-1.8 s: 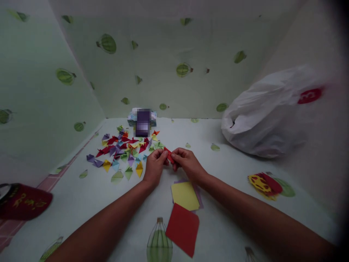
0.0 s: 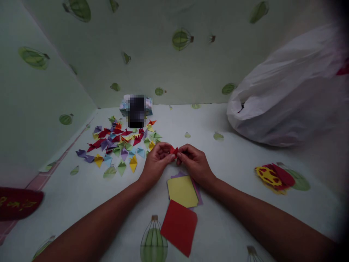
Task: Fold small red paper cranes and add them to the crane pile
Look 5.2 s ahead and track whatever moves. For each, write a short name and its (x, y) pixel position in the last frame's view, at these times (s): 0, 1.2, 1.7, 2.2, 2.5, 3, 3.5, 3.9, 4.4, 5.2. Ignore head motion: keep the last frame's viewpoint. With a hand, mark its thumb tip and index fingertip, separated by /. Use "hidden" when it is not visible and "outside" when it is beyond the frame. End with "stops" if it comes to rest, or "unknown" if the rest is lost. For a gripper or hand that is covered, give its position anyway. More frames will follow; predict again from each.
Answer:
left hand: (176, 154)/(171, 147) (174, 153)/(168, 147) (172, 152)/(169, 146) (174, 155)/(173, 154) (175, 154)/(172, 153) (174, 153)/(169, 148) (174, 153)/(170, 150) (173, 153)/(170, 151) (172, 156)/(174, 156) (172, 156)/(174, 155)

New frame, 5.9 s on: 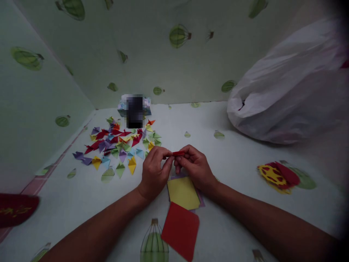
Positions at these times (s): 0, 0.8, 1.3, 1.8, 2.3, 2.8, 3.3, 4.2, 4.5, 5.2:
left hand: (171, 156)/(173, 158) (171, 156)/(173, 156) (174, 157)/(178, 154) (175, 155)/(176, 153) (175, 156)/(174, 151) (180, 160)/(177, 164) (180, 159)/(175, 165) (178, 156)/(175, 156) (178, 159)/(176, 155) (177, 159)/(178, 155)
right hand: (176, 158)/(179, 157) (176, 157)/(176, 161) (177, 154)/(178, 159) (177, 153)/(180, 158) (176, 153)/(179, 158) (180, 150)/(183, 155) (177, 152)/(180, 160) (176, 155)/(179, 154) (177, 160)/(179, 161) (178, 161)/(176, 152)

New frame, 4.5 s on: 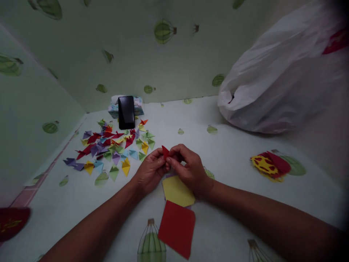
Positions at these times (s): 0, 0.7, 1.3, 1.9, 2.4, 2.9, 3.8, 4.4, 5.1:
small red paper crane: (166, 153) (166, 153) (166, 155) (164, 152) (164, 151) (163, 152) (164, 153) (164, 166) (167, 154)
left hand: (169, 158)/(168, 153) (169, 157)/(170, 153) (167, 155)/(167, 154) (165, 154)/(165, 153) (165, 153)/(164, 152) (168, 154)/(166, 153) (168, 155)/(167, 157) (165, 152)/(162, 161) (173, 158)/(167, 165)
right hand: (169, 159)/(171, 159) (170, 160)/(166, 151) (170, 160)/(167, 160) (171, 159)/(168, 161) (169, 156)/(170, 160) (170, 156)/(169, 157) (171, 155)/(170, 159) (165, 160)/(169, 166) (168, 152)/(172, 162)

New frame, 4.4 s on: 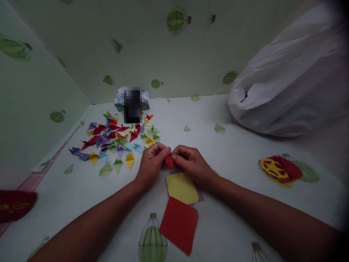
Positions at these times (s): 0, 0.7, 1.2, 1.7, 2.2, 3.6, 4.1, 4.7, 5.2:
small red paper crane: (169, 162) (173, 150) (178, 157) (172, 150) (167, 149) (170, 162) (170, 155) (173, 154) (172, 152)
left hand: (172, 148)/(168, 157) (179, 155)/(173, 161) (183, 159)/(175, 164) (169, 148)/(166, 152) (174, 150)/(174, 155) (171, 148)/(168, 158) (173, 152)/(167, 144) (171, 149)/(176, 148) (179, 156)/(173, 149)
right hand: (171, 156)/(175, 162) (175, 148)/(178, 158) (174, 148)/(180, 154) (174, 148)/(182, 152) (171, 153)/(176, 158) (169, 158)/(173, 164) (172, 152)/(174, 158) (174, 151)/(178, 154) (175, 151)/(176, 152)

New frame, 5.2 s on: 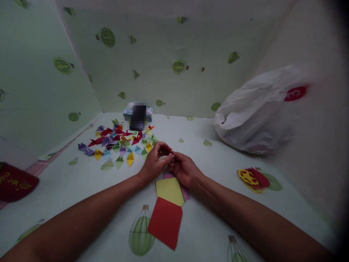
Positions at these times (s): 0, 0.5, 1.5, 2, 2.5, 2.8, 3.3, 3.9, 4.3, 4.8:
left hand: (173, 155)/(169, 150) (170, 151)/(168, 151) (170, 152)/(167, 152) (171, 154)/(168, 151) (170, 153)/(168, 151) (170, 151)/(169, 153) (168, 152)/(166, 153) (167, 150)/(164, 155) (168, 149)/(165, 153) (169, 150)/(165, 147)
right hand: (171, 152)/(172, 153) (169, 152)/(173, 158) (169, 153)/(172, 156) (170, 153)/(172, 153) (170, 152)/(171, 153) (168, 152)/(172, 153) (167, 153)/(168, 154) (166, 154)/(169, 159) (166, 154)/(170, 162) (170, 150)/(171, 155)

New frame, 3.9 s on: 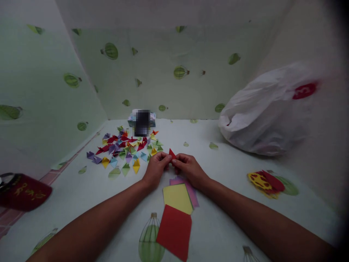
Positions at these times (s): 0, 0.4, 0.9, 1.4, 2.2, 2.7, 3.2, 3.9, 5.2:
left hand: (173, 156)/(170, 160) (173, 155)/(170, 159) (174, 155)/(170, 152) (178, 158)/(174, 158) (175, 158)/(173, 159) (174, 157)/(173, 157) (175, 158)/(174, 157) (175, 158)/(170, 153) (174, 157)/(169, 153)

